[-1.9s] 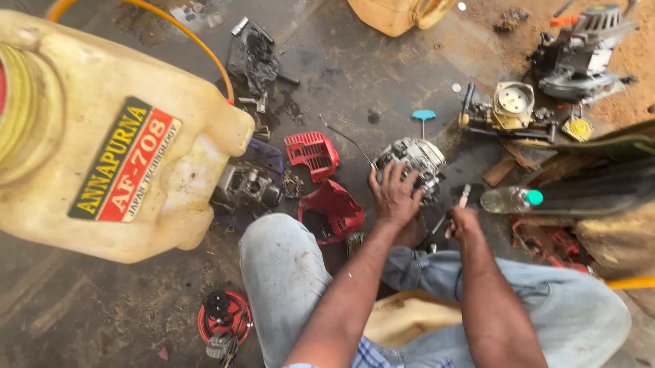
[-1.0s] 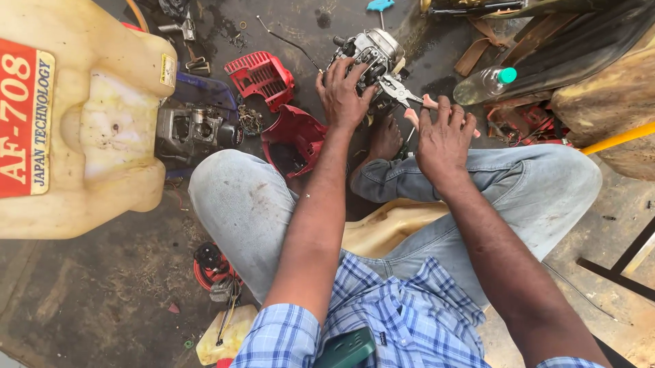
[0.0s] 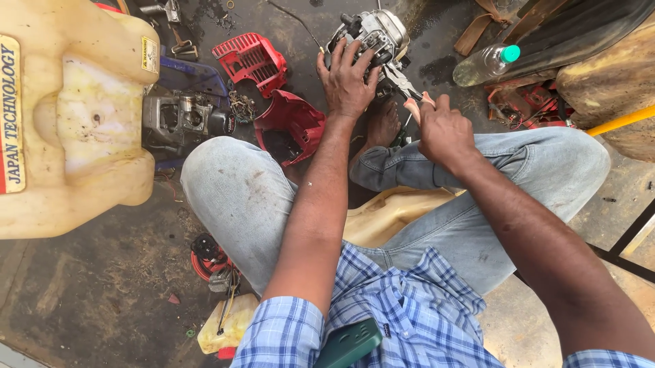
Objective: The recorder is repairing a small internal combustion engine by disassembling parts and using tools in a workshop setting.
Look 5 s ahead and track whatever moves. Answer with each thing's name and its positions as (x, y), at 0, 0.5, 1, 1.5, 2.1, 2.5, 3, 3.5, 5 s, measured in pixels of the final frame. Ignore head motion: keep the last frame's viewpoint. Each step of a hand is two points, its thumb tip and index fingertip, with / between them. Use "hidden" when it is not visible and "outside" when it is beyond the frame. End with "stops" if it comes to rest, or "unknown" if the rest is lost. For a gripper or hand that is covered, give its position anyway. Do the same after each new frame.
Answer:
pliers with pink handles: (411, 94) (414, 105) (412, 101) (381, 106) (382, 101) (379, 100) (382, 101) (383, 128) (376, 102)
small silver engine block: (370, 45) (372, 45) (367, 46) (358, 45) stops
left hand: (376, 68)/(371, 51) (377, 66)/(371, 50) (368, 58)/(363, 42) (353, 58)/(351, 40) stops
right hand: (428, 128)/(431, 112) (428, 139)/(428, 116) (415, 142)/(404, 113) (399, 139)/(374, 116) (401, 131)/(382, 115) (393, 135)/(389, 118) (395, 133)/(388, 123) (395, 164)/(381, 149) (377, 126)/(381, 121)

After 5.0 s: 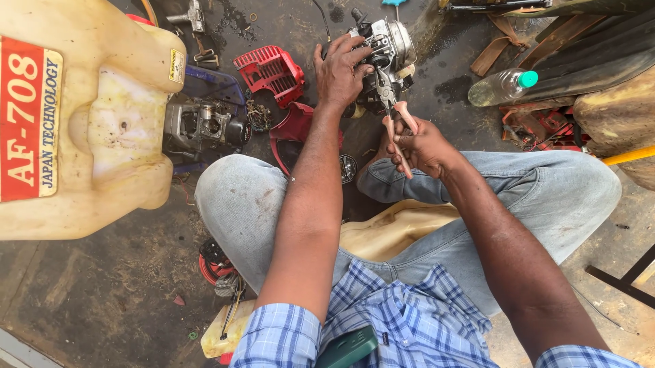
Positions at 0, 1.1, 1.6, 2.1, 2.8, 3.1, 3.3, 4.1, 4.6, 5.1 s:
pliers with pink handles: (393, 112) (396, 121) (405, 131) (413, 134) (422, 125) (416, 128) (409, 130) (407, 130) (432, 109) (429, 98)
small silver engine block: (378, 58) (379, 61) (381, 65) (384, 66) (387, 64) (388, 65) (386, 65) (389, 67) (379, 58) (374, 53)
left hand: (370, 70)/(370, 53) (371, 72)/(371, 58) (373, 80)/(372, 72) (377, 79)/(376, 69) (380, 78)/(377, 75) (382, 78)/(378, 76) (380, 80)/(378, 75) (381, 84)/(378, 75) (370, 68)/(364, 57) (370, 70)/(364, 64)
right hand: (393, 137)/(397, 132) (393, 157)/(394, 148) (405, 168)/(398, 154) (422, 168)/(415, 144) (421, 159)/(420, 127) (417, 162)/(419, 132) (412, 161)/(409, 150) (400, 166)/(400, 154) (433, 143)/(430, 138) (425, 129)/(441, 109)

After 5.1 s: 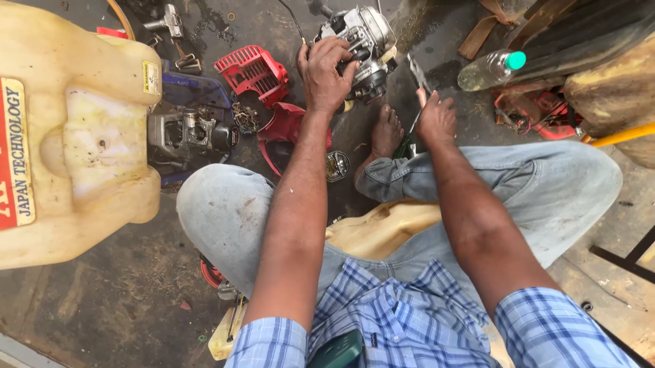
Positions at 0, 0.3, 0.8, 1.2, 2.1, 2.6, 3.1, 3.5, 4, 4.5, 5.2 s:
pliers with pink handles: (423, 88) (418, 95) (410, 102) stops
small silver engine block: (358, 49) (361, 51) (343, 64) stops
left hand: (357, 65)/(350, 60) (359, 67)/(353, 59) (362, 73)/(345, 43) (319, 289)/(307, 256) outside/(212, 337) outside/(203, 340) (167, 294)/(179, 268) (183, 297)/(185, 266) (214, 252)/(139, 247) (327, 167)/(325, 111) (348, 188)/(349, 134)
right hand: (423, 118)/(439, 97) (411, 120)/(433, 97) (453, 89)/(435, 75) (376, 191)/(371, 167) (336, 319)/(333, 289) (367, 313)/(352, 280) (352, 230)/(348, 210) (360, 198)/(357, 189) (343, 221)/(341, 212) (312, 221)/(308, 212) (336, 222)/(321, 211)

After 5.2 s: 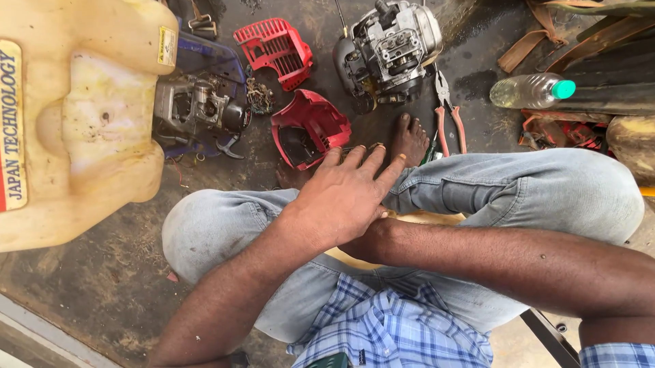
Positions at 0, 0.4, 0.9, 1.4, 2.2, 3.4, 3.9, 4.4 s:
right hand: (344, 221)/(330, 206) (340, 203)/(321, 195) (336, 221)/(321, 207) (340, 217)/(319, 205) (361, 211)/(347, 196) (330, 222)/(316, 209) stops

